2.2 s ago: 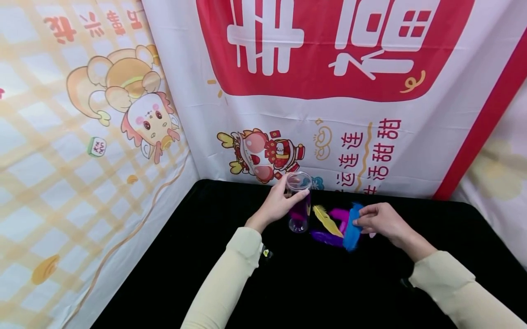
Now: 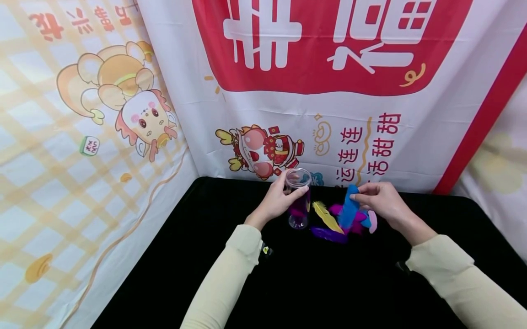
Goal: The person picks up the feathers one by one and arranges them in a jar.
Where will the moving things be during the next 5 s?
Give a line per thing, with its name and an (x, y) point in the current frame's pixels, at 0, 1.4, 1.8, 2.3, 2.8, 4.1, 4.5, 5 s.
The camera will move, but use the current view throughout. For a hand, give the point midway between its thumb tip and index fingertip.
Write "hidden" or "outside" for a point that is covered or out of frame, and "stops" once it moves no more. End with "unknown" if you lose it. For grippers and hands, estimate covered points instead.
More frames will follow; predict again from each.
blue feather: (348, 207) (341, 192) (338, 188) (337, 183) (334, 177) (325, 163) (321, 159) (315, 164)
right hand: (347, 196) (339, 180) (337, 177) (337, 172) (335, 165) (326, 151) (323, 148) (317, 155)

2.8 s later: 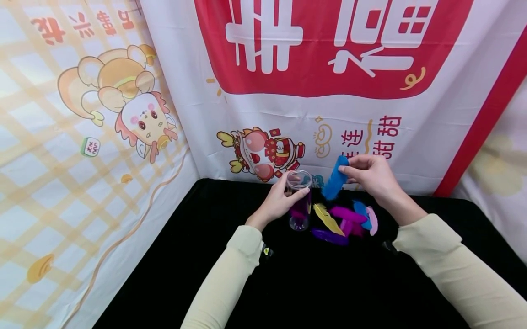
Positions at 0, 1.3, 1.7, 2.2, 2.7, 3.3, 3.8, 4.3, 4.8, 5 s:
blue feather: (335, 179) (326, 165) (322, 162) (316, 166) (311, 170) (308, 172) (306, 173) (305, 175) (303, 176) (302, 179)
right hand: (336, 167) (327, 154) (324, 150) (318, 157) (312, 163) (308, 165) (306, 169) (304, 171) stops

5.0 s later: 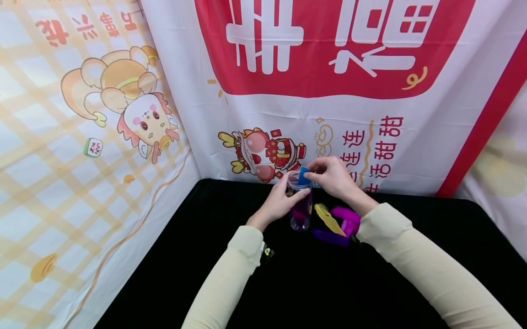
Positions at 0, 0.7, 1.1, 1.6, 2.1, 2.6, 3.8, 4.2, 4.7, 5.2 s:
blue feather: (302, 179) (301, 206) stops
right hand: (301, 173) (302, 175) (307, 175) (315, 179) (321, 187) (326, 198) (325, 221) (322, 226) (319, 230) (318, 233)

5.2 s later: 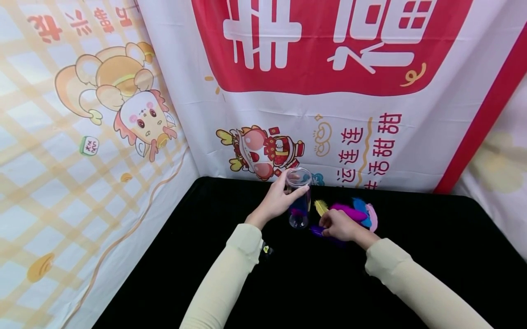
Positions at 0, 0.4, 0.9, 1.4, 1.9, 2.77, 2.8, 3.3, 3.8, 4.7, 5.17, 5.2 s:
purple feather: (327, 234) (327, 232) (326, 226) (327, 220) (327, 214) (327, 206) (327, 206) (326, 200) (325, 193) (322, 183) (322, 176) (322, 175)
right hand: (316, 230) (318, 228) (321, 219) (324, 214) (325, 207) (324, 200) (324, 199) (323, 194) (321, 186) (320, 174) (321, 166) (321, 166)

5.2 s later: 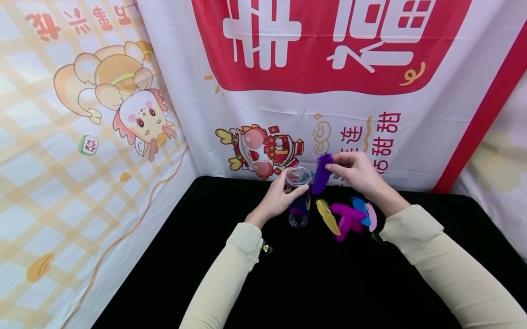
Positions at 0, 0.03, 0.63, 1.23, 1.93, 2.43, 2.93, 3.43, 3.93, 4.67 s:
purple feather: (322, 175) (322, 174) (319, 164) (315, 160) (308, 167) (306, 169) (303, 170) (302, 171) (299, 201) (299, 201)
right hand: (321, 165) (321, 165) (318, 155) (315, 151) (306, 162) (303, 165) (300, 165) (298, 166) (299, 167) (304, 169)

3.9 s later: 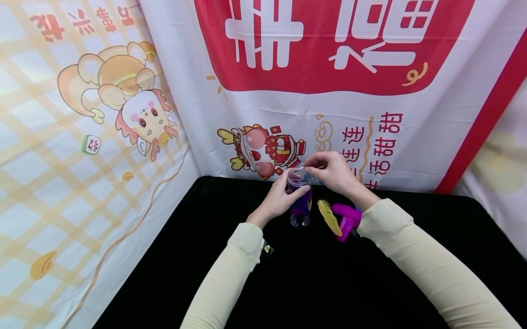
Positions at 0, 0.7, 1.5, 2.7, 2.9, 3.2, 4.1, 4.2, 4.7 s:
right hand: (300, 167) (306, 169) (316, 172) (328, 189) (329, 192) (332, 196) (333, 204) stops

